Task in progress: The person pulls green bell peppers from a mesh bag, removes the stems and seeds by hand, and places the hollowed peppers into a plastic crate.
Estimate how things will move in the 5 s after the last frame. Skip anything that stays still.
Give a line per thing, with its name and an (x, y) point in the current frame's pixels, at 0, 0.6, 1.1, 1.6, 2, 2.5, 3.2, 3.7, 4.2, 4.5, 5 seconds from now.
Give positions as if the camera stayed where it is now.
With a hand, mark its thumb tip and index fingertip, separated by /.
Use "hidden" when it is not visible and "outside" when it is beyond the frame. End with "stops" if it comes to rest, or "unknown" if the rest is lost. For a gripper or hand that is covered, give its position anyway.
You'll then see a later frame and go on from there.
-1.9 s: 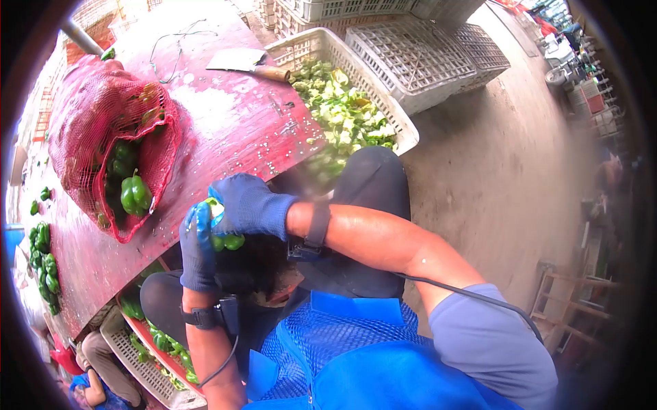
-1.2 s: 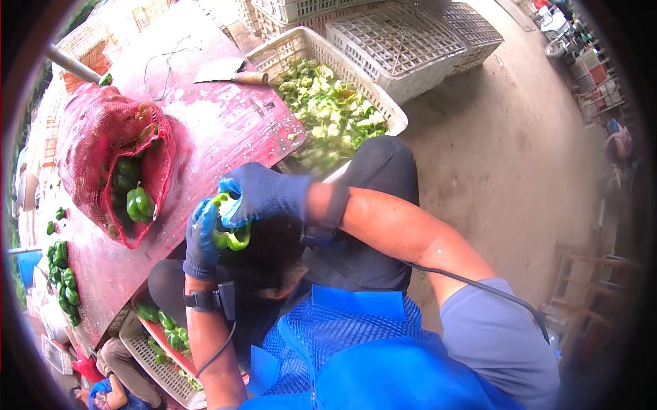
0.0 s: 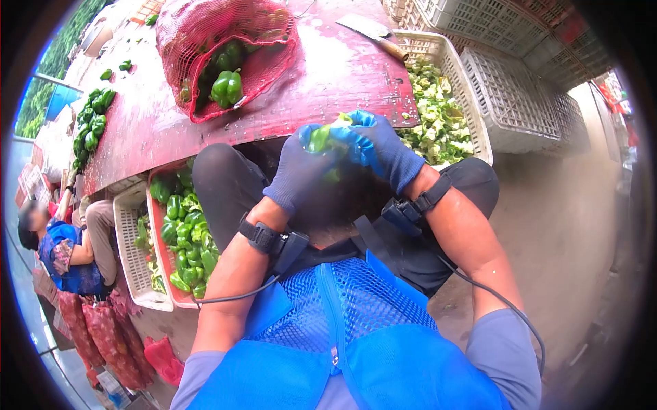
split green bell pepper: (327, 143) (327, 141) (328, 149) (332, 148) (330, 147) (331, 161) (162, 246) hidden hidden hidden hidden
pale pepper core with stem: hidden hidden hidden hidden hidden (339, 119) (363, 100) (327, 123) (337, 136) (342, 142) hidden
left hand: (334, 153)/(332, 139) (338, 144)/(332, 131) (336, 150)/(334, 137) (338, 145)/(337, 135) (339, 147)/(334, 134) (340, 148)/(341, 139) (168, 243)/(164, 237) (176, 227)/(172, 219) (333, 156)/(326, 144) (333, 136)/(331, 137) (342, 137)/(344, 138)
right hand: (336, 129)/(333, 126) (339, 125)/(337, 127) (330, 137)/(334, 128) (334, 140)/(341, 120) (347, 116)/(340, 120) (351, 106)/(336, 114) (370, 100)/(354, 94) (323, 133)/(321, 122) (329, 158)/(333, 139) (338, 154)/(348, 131) (360, 156)/(362, 137)

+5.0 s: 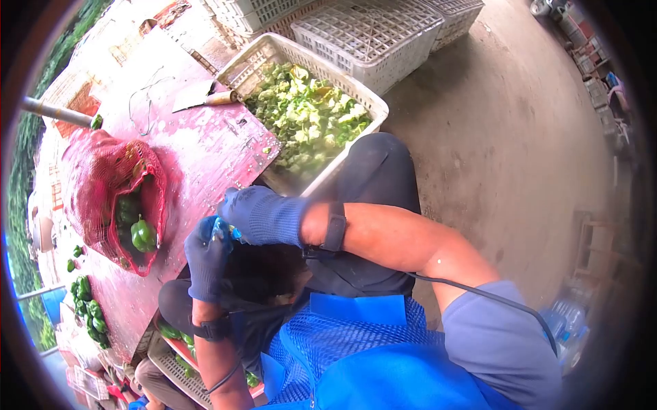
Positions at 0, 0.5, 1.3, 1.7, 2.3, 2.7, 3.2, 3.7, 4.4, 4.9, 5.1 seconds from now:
pale pepper core with stem: hidden hidden (231, 217) (236, 160) hidden hidden hidden hidden hidden hidden hidden
large green bell pepper: (143, 235) (143, 235) (143, 235) (143, 235) (143, 235) (144, 236) (183, 239) hidden hidden hidden hidden
left hand: (221, 228)/(226, 223) (231, 211)/(227, 208) (229, 222)/(227, 212) (196, 240)/(198, 234) (138, 319)/(134, 316) (134, 225)/(136, 232) (169, 236)/(177, 242) (189, 244)/(205, 242) (180, 250)/(196, 235) (170, 242)/(170, 227) (163, 249)/(163, 231)
right hand: (242, 232)/(233, 216) (246, 215)/(239, 205) (235, 224)/(220, 206) (239, 172)/(230, 150) (283, 112)/(285, 90) (232, 161)/(233, 141) (181, 218)/(184, 198) (176, 247)/(178, 229) (178, 248)/(181, 230) (166, 243)/(169, 229) (165, 242)/(168, 228)

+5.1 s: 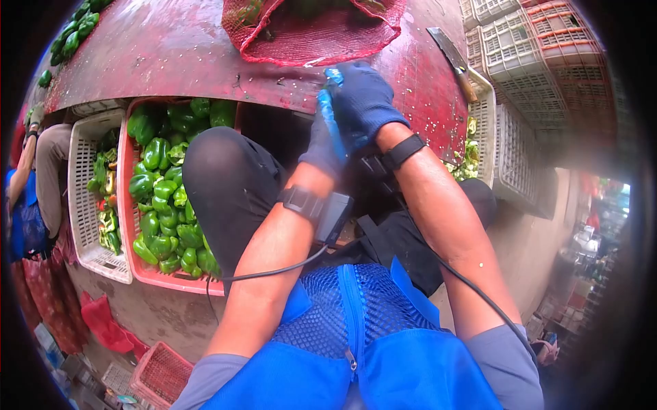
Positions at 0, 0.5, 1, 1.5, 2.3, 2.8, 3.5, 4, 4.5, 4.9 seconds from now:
large green bell pepper: hidden (330, 92) (362, 101) (401, 125) (394, 122) (400, 129) (402, 146) (408, 140) (423, 117) (421, 118)
green bell pepper half: hidden hidden hidden hidden hidden hidden hidden (377, 175) (237, 189) (130, 166)
left hand: (338, 83)/(364, 78) (342, 109)/(316, 106) (363, 115)/(351, 90) (396, 141)/(394, 110) (387, 126)/(392, 103) (401, 157)/(397, 107) (395, 183)/(418, 135) (397, 189)/(423, 151) (278, 210)/(213, 157) (142, 167)/(107, 159)
right hand: (332, 77)/(341, 71) (327, 67)/(339, 68) (372, 97)/(365, 79) (416, 130)/(401, 116) (414, 124)/(402, 104) (431, 109)/(409, 103) (406, 147)/(400, 111) (423, 108)/(403, 109) (450, 102)/(423, 98) (449, 106)/(421, 96)

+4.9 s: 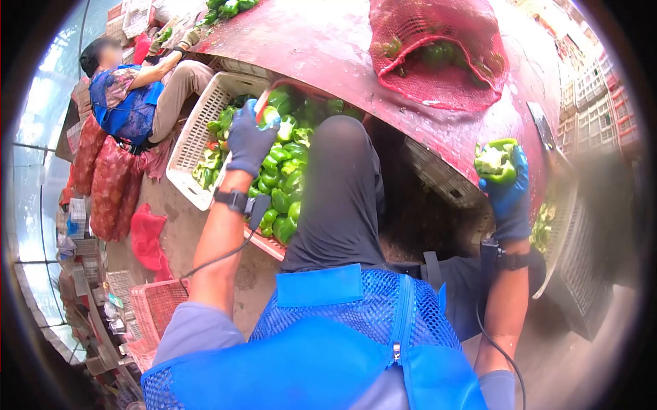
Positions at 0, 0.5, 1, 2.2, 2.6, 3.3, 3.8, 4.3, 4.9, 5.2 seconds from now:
large green bell pepper: (497, 162) (485, 158) (473, 186) (433, 195) (435, 194) (436, 185) (456, 196) (458, 206) (461, 202) (422, 142)
green bell pepper half: (267, 117) hidden hidden (300, 142) stops
left hand: (279, 120)/(254, 100) (366, 87)/(354, 72) (470, 184)/(489, 156) (440, 178)/(439, 181) (443, 183)/(437, 183) (445, 171)/(441, 177) (454, 188)/(460, 184) (458, 199)/(460, 201) (457, 186)/(459, 185) (398, 145)/(405, 130)
right hand: (518, 154)/(500, 144) (507, 145)/(486, 142) (477, 181)/(469, 161) (451, 197)/(449, 203) (441, 199)/(450, 199) (443, 198)/(450, 191) (467, 200)/(476, 197) (469, 218)/(480, 215) (567, 227)/(574, 229) (554, 211)/(558, 208)

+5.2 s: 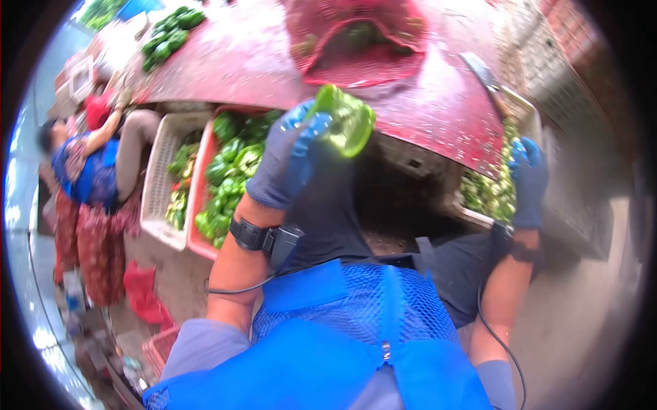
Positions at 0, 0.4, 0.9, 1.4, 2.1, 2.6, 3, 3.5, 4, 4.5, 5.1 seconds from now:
large green bell pepper: (342, 120) (188, 124) (240, 147) hidden hidden hidden hidden hidden hidden hidden hidden
green bell pepper: hidden (359, 37) (359, 37) (359, 37) (363, 39) (410, 124) (405, 119) (395, 119) (390, 119) (388, 126) (409, 142)
left hand: (319, 130)/(322, 114) (191, 123)/(183, 115) (261, 143)/(250, 141) (355, 47)/(335, 34) (372, 50)/(352, 33) (406, 121)/(403, 124) (403, 136)/(401, 137) (400, 121)/(407, 113) (407, 122)/(412, 122) (375, 107)/(404, 103) (414, 169)/(413, 140)
right hand: (515, 145)/(519, 141) (490, 139)/(494, 132) (464, 141)/(471, 131) (451, 139)/(460, 127) (448, 138)/(456, 127) (449, 116)/(457, 112) (403, 116)/(418, 106) (380, 122)/(400, 105) (375, 117)/(395, 110) (378, 104)/(398, 101) (396, 125)/(410, 114)

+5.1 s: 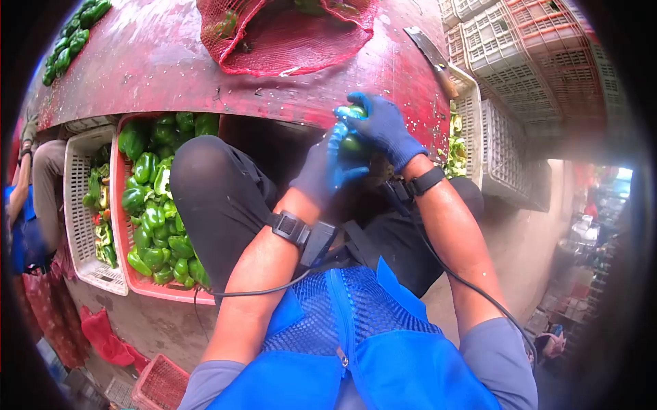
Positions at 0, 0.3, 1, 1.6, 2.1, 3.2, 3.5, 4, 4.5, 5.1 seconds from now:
green bell pepper: (352, 131) (375, 130) (399, 129) (414, 113) (423, 108) (376, 143) (392, 154) (388, 133) (382, 137) (384, 146)
green bell pepper half: hidden hidden hidden (379, 140) (258, 137) hidden hidden hidden hidden hidden
left hand: (362, 165)/(358, 132) (369, 151)/(377, 143) (389, 140)/(388, 135) (385, 145)/(387, 132) (255, 147)/(253, 117) (358, 138)/(372, 76) (382, 137)/(378, 121) (369, 123)/(355, 122) (381, 126)/(371, 123) (381, 129)/(373, 126)
right hand: (339, 117)/(352, 100) (368, 138)/(371, 100) (396, 117)/(397, 94) (424, 100)/(413, 88) (444, 95)/(429, 84) (396, 102)/(359, 111) (396, 141)/(369, 122) (383, 143)/(401, 118) (377, 144)/(386, 116) (379, 143)/(381, 124)

